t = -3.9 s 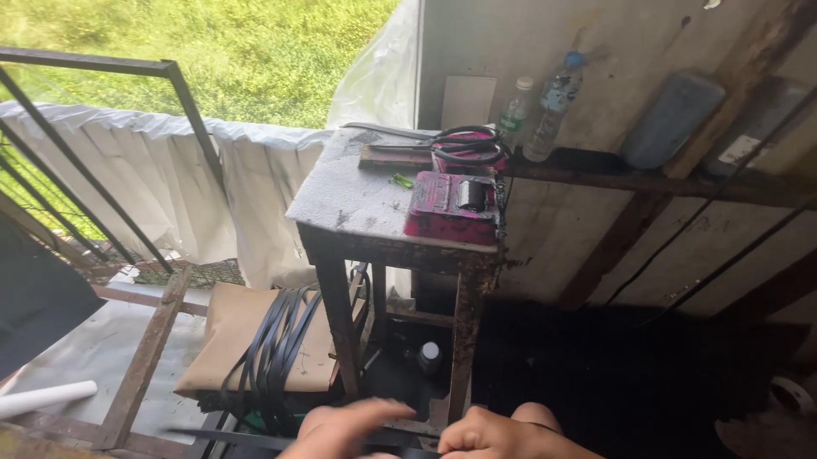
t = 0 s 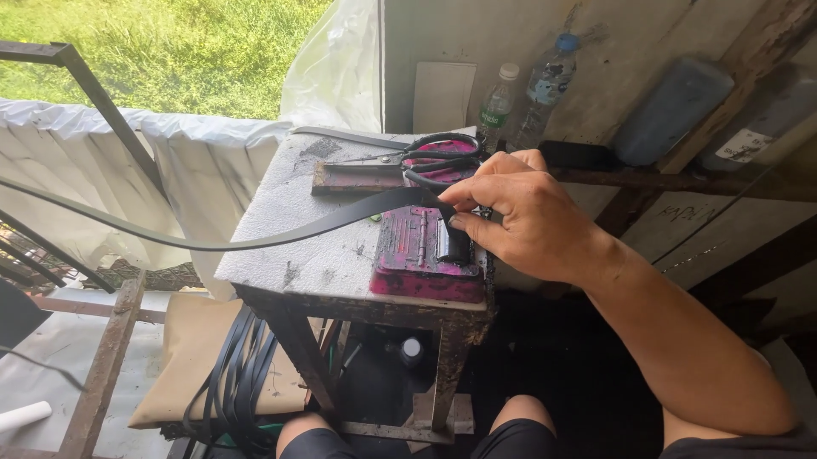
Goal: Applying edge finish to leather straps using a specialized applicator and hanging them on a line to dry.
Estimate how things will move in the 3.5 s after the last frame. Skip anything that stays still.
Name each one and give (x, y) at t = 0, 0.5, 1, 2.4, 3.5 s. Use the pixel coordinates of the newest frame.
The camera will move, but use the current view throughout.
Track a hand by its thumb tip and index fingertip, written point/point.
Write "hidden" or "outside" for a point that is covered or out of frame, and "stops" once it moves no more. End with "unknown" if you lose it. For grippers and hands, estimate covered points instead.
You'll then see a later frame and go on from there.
black leather strap: (192, 245) (205, 255) (238, 242) (259, 234) (270, 234)
right hand: (457, 219)/(443, 202) (452, 228)/(425, 219) (441, 228)/(427, 229) (462, 230)/(449, 230) (552, 232)/(545, 238)

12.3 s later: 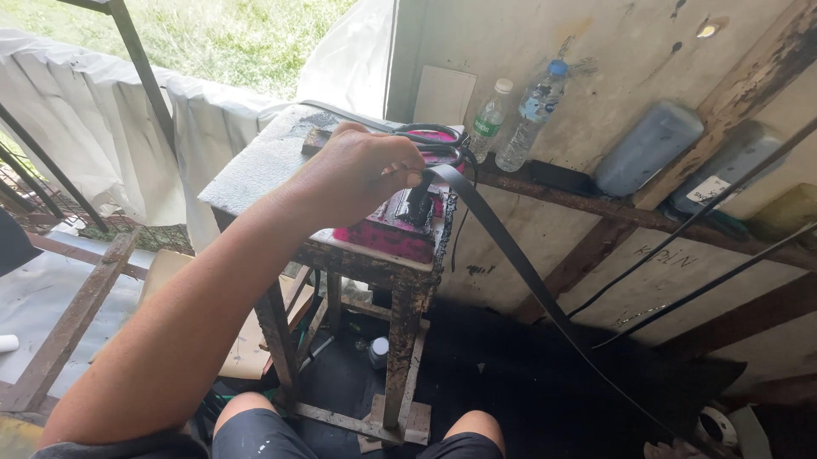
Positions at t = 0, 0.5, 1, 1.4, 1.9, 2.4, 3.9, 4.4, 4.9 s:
black leather strap: (549, 306) (543, 311) (647, 419) (617, 401) (748, 401) outside outside outside outside
left hand: (415, 177)/(419, 174) (438, 187)/(441, 185) (516, 168)/(506, 172) (663, 116)/(623, 144) outside outside outside unknown

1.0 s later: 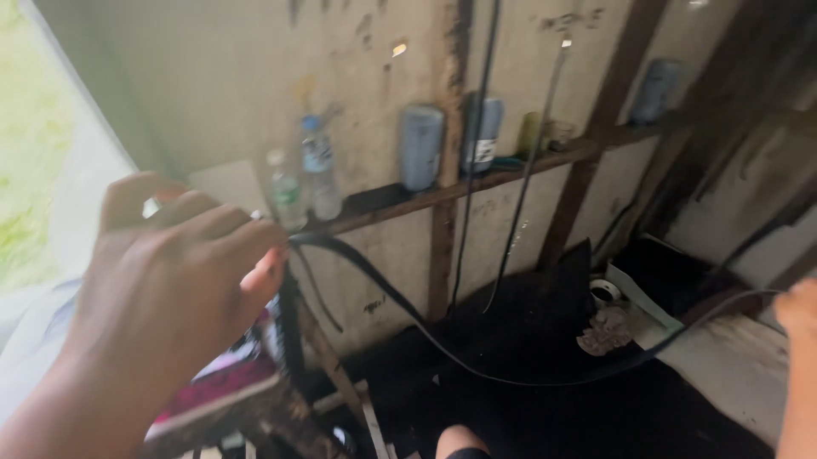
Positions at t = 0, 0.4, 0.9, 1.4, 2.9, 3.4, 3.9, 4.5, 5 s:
black leather strap: (492, 377) (507, 351) (568, 293) outside outside outside outside outside outside
left hand: (280, 249)/(276, 256) (354, 157)/(341, 190) outside outside (763, 217)/(769, 215) unknown

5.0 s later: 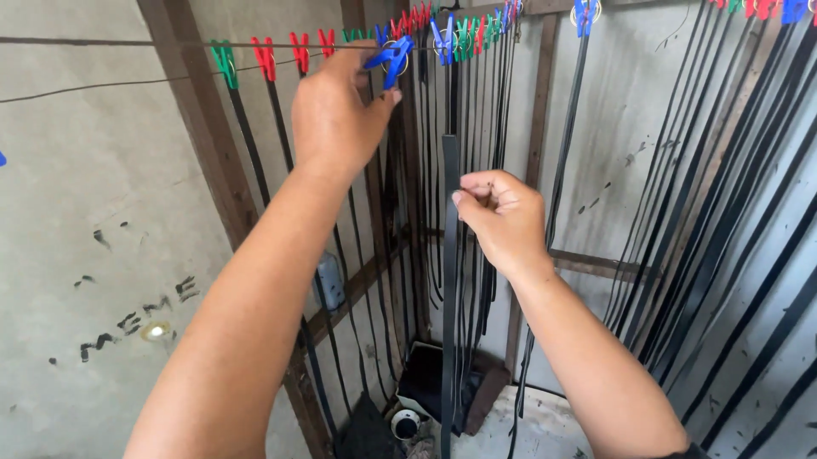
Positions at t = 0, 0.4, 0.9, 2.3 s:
black leather strap: (449, 306) (461, 288) (463, 273) (428, 266)
blue clothespin: (393, 59) (388, 54) (397, 58) (383, 45)
left hand: (391, 96)/(373, 48) (342, 62)/(363, 54) (335, 58)/(355, 56) (332, 51)/(373, 24)
right hand: (459, 195)/(460, 183) (463, 154)/(462, 139) (471, 128)/(459, 116) (416, 127)/(402, 106)

